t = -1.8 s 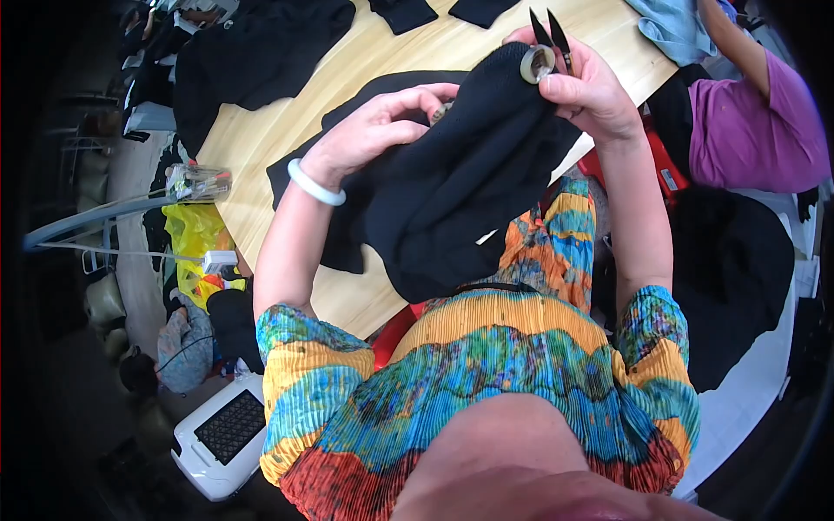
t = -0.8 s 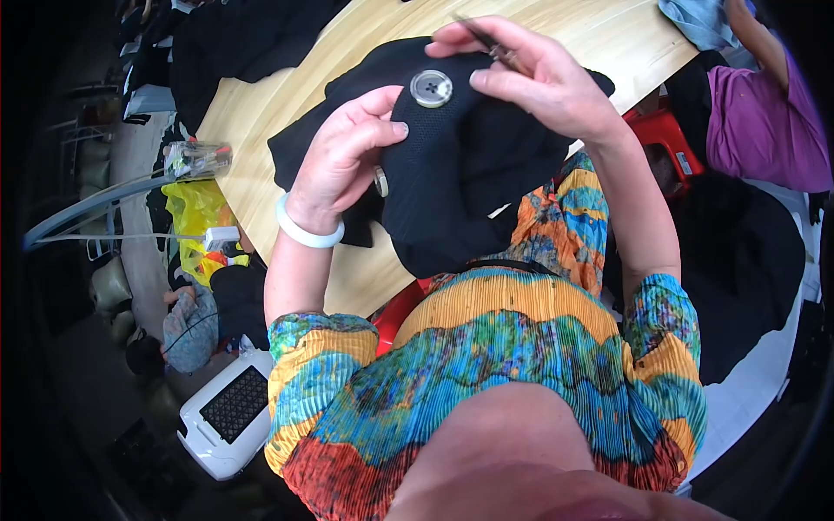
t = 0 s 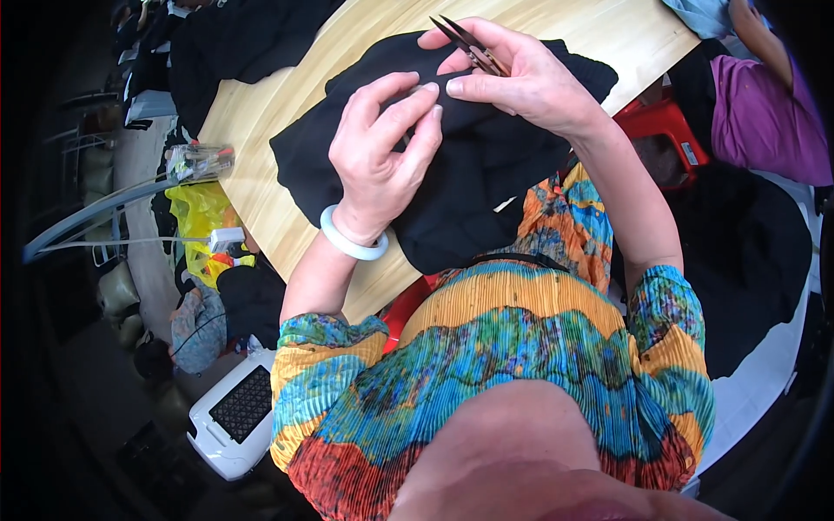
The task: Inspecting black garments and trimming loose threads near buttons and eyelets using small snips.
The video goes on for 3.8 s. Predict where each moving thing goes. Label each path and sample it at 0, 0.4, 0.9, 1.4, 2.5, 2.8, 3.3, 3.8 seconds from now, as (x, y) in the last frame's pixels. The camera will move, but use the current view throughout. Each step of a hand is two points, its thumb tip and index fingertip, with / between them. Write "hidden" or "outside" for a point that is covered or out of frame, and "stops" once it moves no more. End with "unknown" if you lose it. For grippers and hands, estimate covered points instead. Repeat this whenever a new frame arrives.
small black thread snips: (473, 48) (517, 16) (485, 42) (471, 48) (482, 109) (498, 95) (484, 94) (484, 71)
left hand: (433, 110)/(429, 87) (420, 114)/(434, 93) (394, 115)/(394, 72) (400, 106)/(398, 78) (421, 108)/(437, 85) (417, 101)/(440, 81) (409, 95)/(430, 76) (439, 117)/(415, 83)
right hand: (453, 84)/(427, 39) (496, 46)/(472, 28) (478, 71)/(451, 30) (453, 82)/(427, 50) (482, 127)/(493, 100) (492, 107)/(500, 88) (471, 118)/(469, 53) (469, 92)/(460, 48)

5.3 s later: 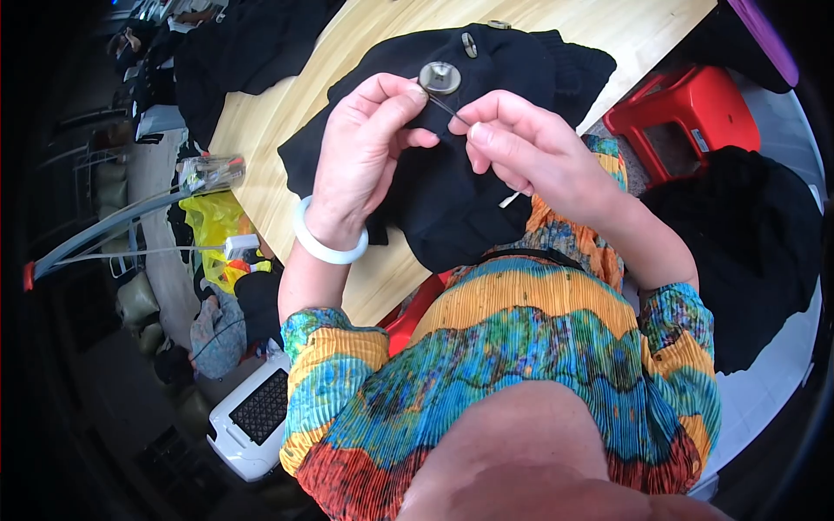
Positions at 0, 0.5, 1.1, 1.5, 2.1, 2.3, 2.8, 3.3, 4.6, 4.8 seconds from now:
small black thread snips: (467, 124) (471, 114) (446, 121) (436, 155) (581, 56) (558, 78) (296, 155) (664, 28) (774, 303) (778, 335)
black buttoned cardigan: (440, 156) (443, 156) (440, 160) (439, 147) (434, 144) (434, 146) (414, 185) (334, 83) hidden hidden
left hand: (413, 89)/(419, 92) (432, 104)/(432, 100) (410, 109)/(414, 107) (342, 132)/(350, 134) (248, 219)/(248, 225) (293, 177)/(284, 175) (463, 123)/(408, 63) unknown
right hand: (482, 124)/(457, 120) (478, 116)/(462, 127) (456, 122)/(445, 128) (450, 159)/(439, 159) (561, 64)/(573, 43) (534, 99)/(541, 59) (311, 175)/(273, 137) (641, 21)/outside (776, 290)/(774, 288) (776, 330)/(782, 327)

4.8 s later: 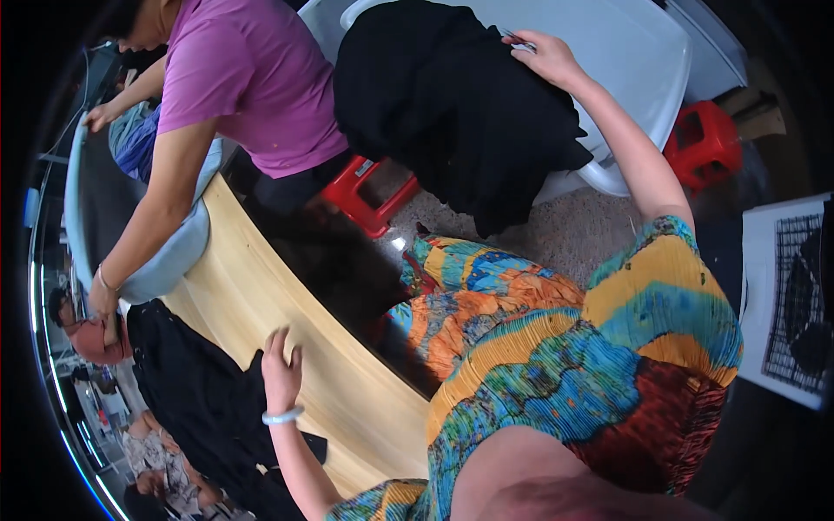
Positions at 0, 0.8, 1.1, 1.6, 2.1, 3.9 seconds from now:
small black thread snips: (520, 42) hidden hidden hidden hidden (282, 506)
black buttoned cardigan: (456, 104) (460, 104) (474, 88) (527, 52) (450, 67) outside
left hand: (296, 346)/(285, 326) (385, 208)/(375, 189) (413, 110)/(355, 90) outside outside outside
right hand: (516, 50)/(509, 37) outside outside unknown

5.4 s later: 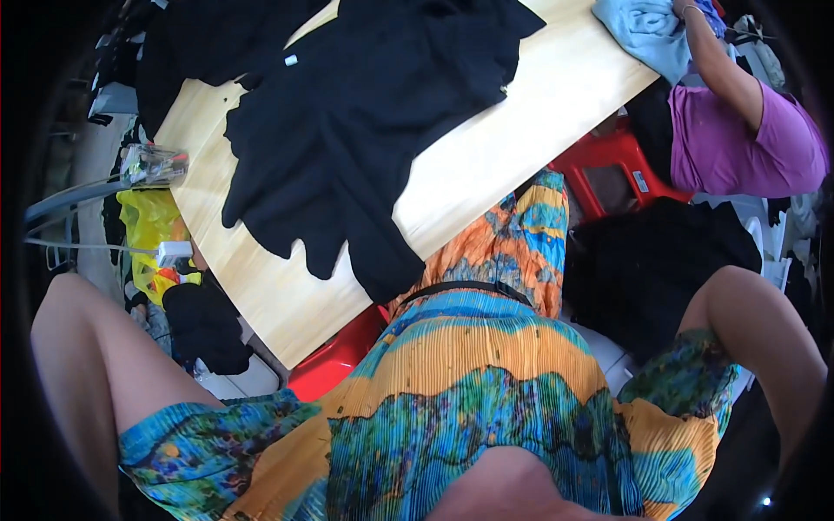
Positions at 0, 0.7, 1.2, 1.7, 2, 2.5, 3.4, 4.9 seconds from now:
small black thread snips: hidden hidden hidden (494, 84) (502, 41) (502, 36) (501, 24) hidden
black buttoned cardigan: (358, 137) (358, 137) (358, 137) (358, 137) (358, 137) (357, 81) (374, 109) (382, 105)

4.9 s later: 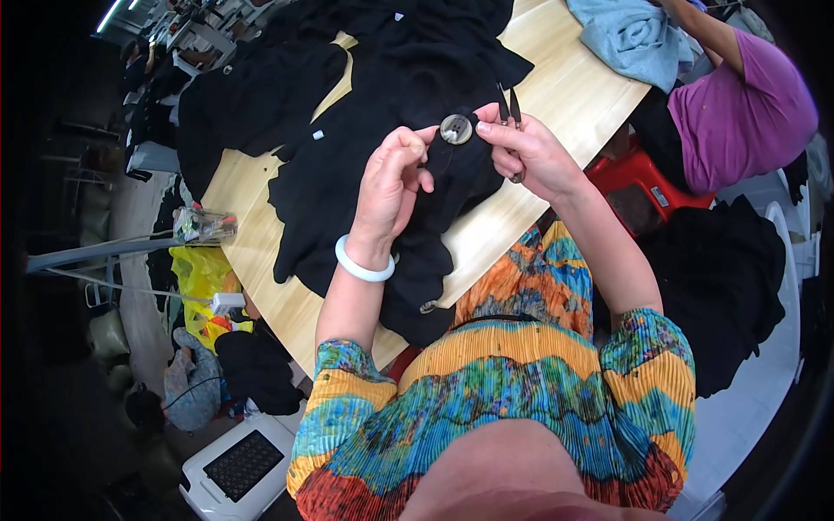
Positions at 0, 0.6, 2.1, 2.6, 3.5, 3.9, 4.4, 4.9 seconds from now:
small black thread snips: hidden (473, 112) (446, 154) (438, 160) (454, 171) (453, 156) (444, 149) (472, 127)
left hand: (420, 145)/(423, 157) (427, 142)/(433, 158) (397, 148)/(421, 142) (396, 148)/(421, 146) (392, 138)/(413, 129) (390, 139)/(411, 126) (398, 141)/(413, 132) (393, 136)/(416, 126)

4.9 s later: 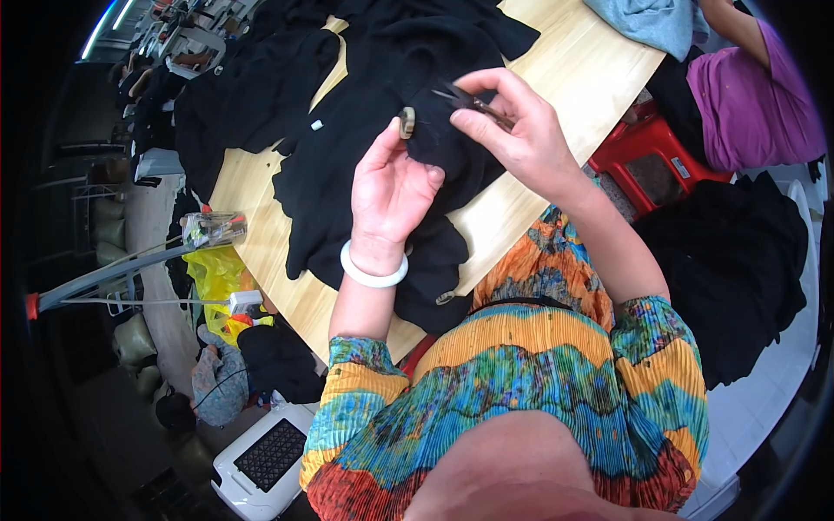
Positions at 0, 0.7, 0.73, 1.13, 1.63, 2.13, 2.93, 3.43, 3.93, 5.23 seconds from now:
small black thread snips: (474, 106) (531, 62) (530, 49) (520, 59) (538, 32) (527, 45) (482, 119) (465, 170) (504, 115) (480, 84)
left hand: (391, 121)/(413, 109) (394, 110)/(416, 106) (392, 108)/(414, 104) (405, 75)/(431, 110) (401, 161)/(411, 128) (384, 156)/(404, 140) (383, 142)/(414, 141) (389, 162)/(419, 141) (378, 163)/(406, 140) (403, 167)/(417, 166)
right hand: (458, 122)/(464, 87) (485, 74)/(490, 71) (497, 67)/(502, 64) (477, 91)/(468, 43) (496, 35)/(496, 10) (486, 55)/(489, 20) (455, 129)/(453, 125) (443, 177)/(432, 147) (463, 124)/(464, 119) (444, 98)/(446, 58)

